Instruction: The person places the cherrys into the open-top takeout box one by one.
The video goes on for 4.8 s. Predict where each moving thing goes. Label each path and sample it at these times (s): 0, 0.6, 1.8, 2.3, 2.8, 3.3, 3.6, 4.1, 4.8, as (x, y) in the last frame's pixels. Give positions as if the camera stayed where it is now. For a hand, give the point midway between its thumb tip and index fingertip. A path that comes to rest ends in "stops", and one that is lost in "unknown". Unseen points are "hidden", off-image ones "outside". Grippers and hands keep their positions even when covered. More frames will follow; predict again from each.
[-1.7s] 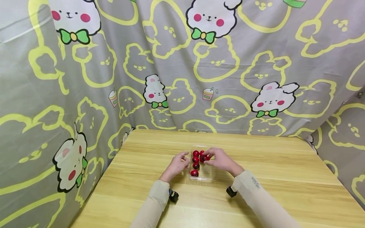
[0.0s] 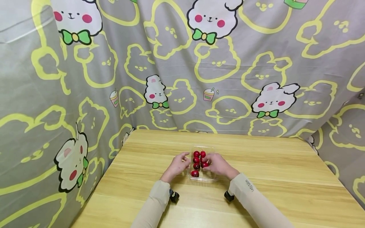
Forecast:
right hand: (203, 168) (203, 169) (205, 169) (205, 168) (204, 169) (205, 169) (206, 165) (215, 158) (224, 163)

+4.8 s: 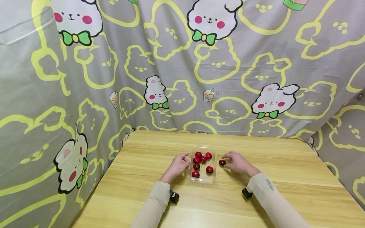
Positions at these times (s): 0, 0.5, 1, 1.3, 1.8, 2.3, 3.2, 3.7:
red cherry: (222, 163) (222, 162) (224, 156) (220, 154) (212, 163) (211, 167) (206, 172) (204, 173)
right hand: (224, 163) (222, 165) (223, 159) (220, 157) (211, 166) (210, 171) (208, 173) (207, 173)

